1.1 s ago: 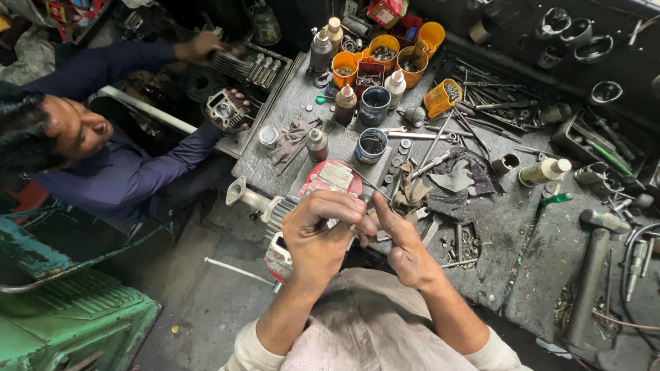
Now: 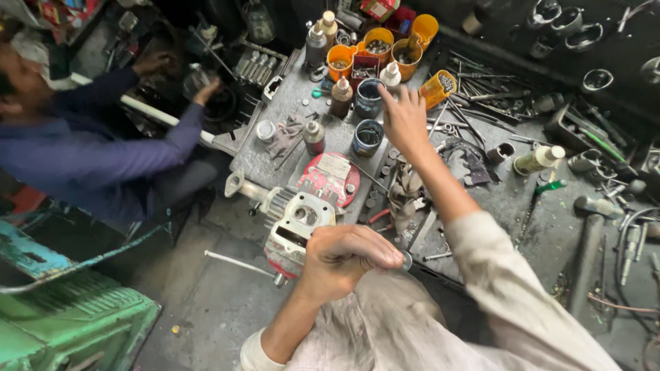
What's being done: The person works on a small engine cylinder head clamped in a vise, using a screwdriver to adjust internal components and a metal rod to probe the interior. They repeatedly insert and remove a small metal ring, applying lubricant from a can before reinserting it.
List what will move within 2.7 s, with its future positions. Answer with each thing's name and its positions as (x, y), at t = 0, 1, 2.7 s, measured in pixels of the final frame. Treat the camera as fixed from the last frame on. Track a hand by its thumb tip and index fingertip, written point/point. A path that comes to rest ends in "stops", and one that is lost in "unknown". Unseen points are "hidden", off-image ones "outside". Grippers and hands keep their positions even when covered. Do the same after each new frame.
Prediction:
small metal engine valve: (405, 260) (361, 216) hidden
left hand: (386, 261)/(382, 260) (347, 227)/(334, 227) (299, 209)/(294, 216)
right hand: (384, 111)/(381, 87) (430, 175)/(368, 153) (365, 199)/(372, 178)

